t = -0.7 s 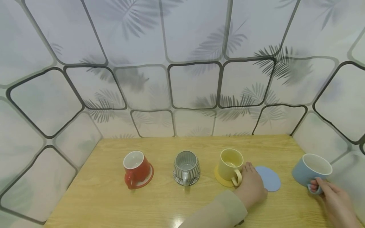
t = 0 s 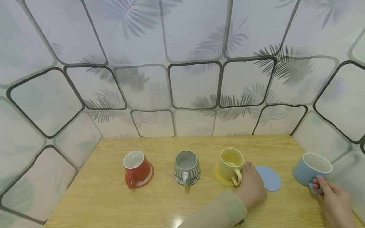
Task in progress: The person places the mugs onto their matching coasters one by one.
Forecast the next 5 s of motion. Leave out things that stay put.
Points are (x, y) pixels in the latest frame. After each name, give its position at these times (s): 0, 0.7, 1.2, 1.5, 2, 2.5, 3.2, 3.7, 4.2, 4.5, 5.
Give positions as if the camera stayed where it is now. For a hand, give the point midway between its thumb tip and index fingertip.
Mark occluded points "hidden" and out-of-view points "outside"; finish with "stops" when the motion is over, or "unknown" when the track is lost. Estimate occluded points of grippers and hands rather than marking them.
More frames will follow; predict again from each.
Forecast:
blue mug: (313, 170) (307, 169) (303, 170) (301, 169) (296, 169) (290, 169) (283, 169) (279, 169) (274, 171) stops
right hand: (315, 176) (312, 174) (309, 177) (306, 178) (301, 177) (296, 177) (290, 179) (285, 179) (280, 178) (279, 178) (277, 177)

